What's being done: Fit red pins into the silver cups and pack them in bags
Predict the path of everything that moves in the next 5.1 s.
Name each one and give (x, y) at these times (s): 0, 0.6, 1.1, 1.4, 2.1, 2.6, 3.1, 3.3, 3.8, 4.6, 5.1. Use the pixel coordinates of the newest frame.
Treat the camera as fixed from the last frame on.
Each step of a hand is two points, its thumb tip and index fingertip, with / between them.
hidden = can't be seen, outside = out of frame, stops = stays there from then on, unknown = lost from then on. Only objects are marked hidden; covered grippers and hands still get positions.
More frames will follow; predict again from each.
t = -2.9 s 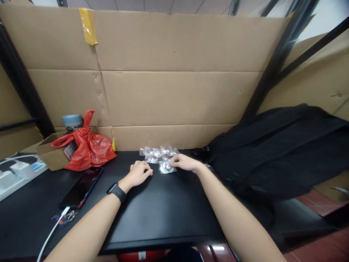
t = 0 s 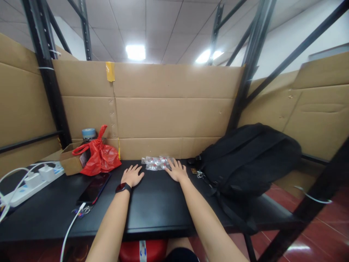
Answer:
clear plastic bag: (152, 167) (149, 167) (150, 182) (150, 182) (150, 181) (154, 170) (160, 161) (161, 161) (160, 161) (159, 157) (156, 160)
left hand: (144, 173)/(142, 167) (142, 165)/(142, 159) (152, 178)/(152, 170) (146, 169)/(146, 169) (148, 182)/(149, 173) (152, 181)/(152, 171) (152, 170)/(153, 155) (155, 167)/(159, 161) (156, 168)/(159, 169) (155, 165)/(155, 161) (153, 165)/(149, 161)
right hand: (166, 167)/(169, 159) (152, 170)/(148, 165) (152, 176)/(153, 173) (158, 179)/(155, 178) (154, 180)/(150, 175) (158, 161)/(159, 159) (167, 154)/(170, 153) (165, 154)/(168, 154) (162, 162)/(165, 158) (162, 159)/(165, 153) (159, 165)/(161, 158)

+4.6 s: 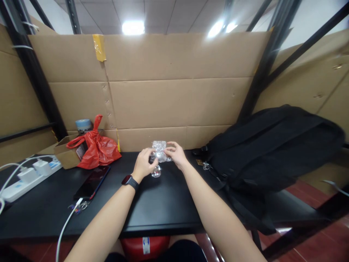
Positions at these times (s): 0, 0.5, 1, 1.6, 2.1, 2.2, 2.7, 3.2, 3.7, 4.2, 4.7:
clear plastic bag: (159, 149) (157, 152) (161, 153) (131, 152) stops
clear plastic bag: hidden hidden hidden (165, 158) (165, 157) (165, 159) (163, 164) (163, 165) (159, 153) (156, 159) (154, 154)
left hand: (155, 158)/(156, 153) (153, 158)/(149, 154) (151, 162)/(154, 153) (137, 158)/(136, 154) (146, 160)/(147, 157) (148, 159)/(150, 157) (158, 166)/(159, 162) (160, 170)/(162, 165) (155, 159)/(153, 157) (153, 161)/(154, 161) (149, 155)/(150, 155)
right hand: (163, 151)/(167, 144) (159, 157)/(163, 150) (166, 156)/(167, 149) (168, 164)/(163, 158) (167, 157)/(164, 157) (168, 154)/(164, 155) (166, 164)/(166, 161) (165, 169)/(167, 163) (162, 153)/(162, 152) (158, 158)/(158, 156) (158, 158)/(159, 155)

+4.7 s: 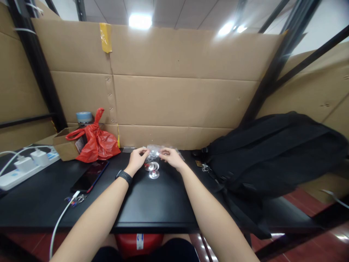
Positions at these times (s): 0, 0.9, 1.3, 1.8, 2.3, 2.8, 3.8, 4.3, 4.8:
clear plastic bag: hidden hidden (173, 154) (173, 155) (156, 158) (153, 152) (158, 150) (132, 149) (132, 145)
clear plastic bag: (154, 151) (143, 147) (129, 145) (131, 148) (129, 148) (129, 148) (129, 148) hidden hidden
left hand: (149, 152)/(150, 152) (141, 153)/(145, 153) (133, 154)/(134, 149) (134, 154)/(136, 149) (153, 153)/(154, 153) (153, 153)/(151, 154) (156, 157)/(161, 153) (130, 149)/(133, 150) (129, 147)/(130, 146)
right hand: (158, 156)/(159, 153) (164, 153)/(163, 150) (173, 160)/(172, 154) (176, 157)/(174, 155) (160, 151)/(158, 150) (158, 151)/(159, 144) (161, 152)/(166, 147) (161, 159)/(159, 153) (158, 160)/(156, 152)

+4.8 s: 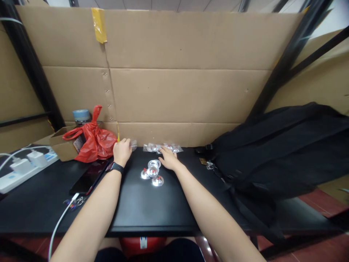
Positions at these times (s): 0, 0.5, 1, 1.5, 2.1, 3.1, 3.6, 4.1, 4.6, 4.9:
clear plastic bag: hidden hidden hidden (158, 151) (163, 148) (154, 155) (148, 158) (152, 146) (161, 143) (144, 144)
left hand: (129, 145)/(130, 145) (126, 148)/(129, 147) (131, 152)/(134, 148) (132, 152)/(135, 148) (134, 152)/(135, 144) (153, 149)/(156, 155) (154, 161)/(156, 155) (151, 150)/(152, 149) (157, 159)/(160, 150) (146, 152)/(148, 152)
right hand: (160, 158)/(158, 150) (160, 159)/(158, 152) (161, 157)/(159, 149) (163, 160)/(158, 153) (165, 151)/(166, 151) (156, 150)/(157, 153) (156, 149)/(154, 149) (159, 150)/(162, 143) (163, 147)/(169, 141) (162, 148)/(164, 142)

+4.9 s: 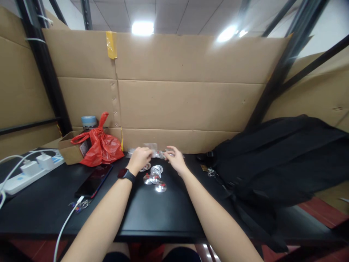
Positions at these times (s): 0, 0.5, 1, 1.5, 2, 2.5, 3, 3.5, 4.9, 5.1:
clear plastic bag: (151, 149) (136, 150) (137, 150) (136, 151) (136, 151) (136, 151) (136, 151) (136, 151) hidden hidden
clear plastic bag: hidden (162, 155) (162, 155) (161, 158) (161, 157) (160, 156) (164, 160) (164, 161) (140, 146) (136, 150)
left hand: (149, 157)/(151, 158) (135, 156)/(138, 154) (140, 157)/(140, 156) (139, 158)/(140, 155) (139, 156)/(139, 153) (153, 153)/(155, 153) (164, 168)/(164, 156) (166, 170)/(165, 156) (139, 153)/(144, 151) (132, 157)/(132, 157)
right hand: (164, 153)/(166, 148) (170, 159)/(169, 156) (163, 163)/(158, 159) (163, 164)/(159, 159) (163, 162)/(161, 157) (165, 156)/(166, 153) (167, 151)/(167, 149) (169, 149)/(169, 147) (163, 155)/(162, 156) (162, 157)/(162, 159)

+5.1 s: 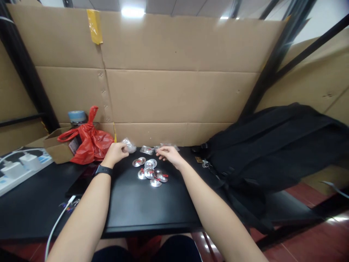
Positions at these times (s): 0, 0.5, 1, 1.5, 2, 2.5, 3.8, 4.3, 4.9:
clear plastic bag: (147, 150) (147, 150) (147, 150) (147, 150) (147, 150) (147, 150) (157, 155) (157, 150) (151, 156)
left hand: (125, 152)/(125, 153) (123, 156)/(127, 155) (121, 157)/(125, 156) (122, 156)/(127, 154) (128, 150)/(129, 147) (130, 149)/(132, 149) (132, 149)/(134, 144) (132, 149)/(133, 144) (148, 160)/(150, 150)
right hand: (156, 151)/(156, 152) (156, 153)/(156, 154) (157, 153)/(156, 155) (157, 154)/(157, 155) (156, 155)/(156, 156) (151, 155)/(149, 155) (160, 158)/(158, 156) (153, 154)/(156, 147) (149, 155)/(150, 152)

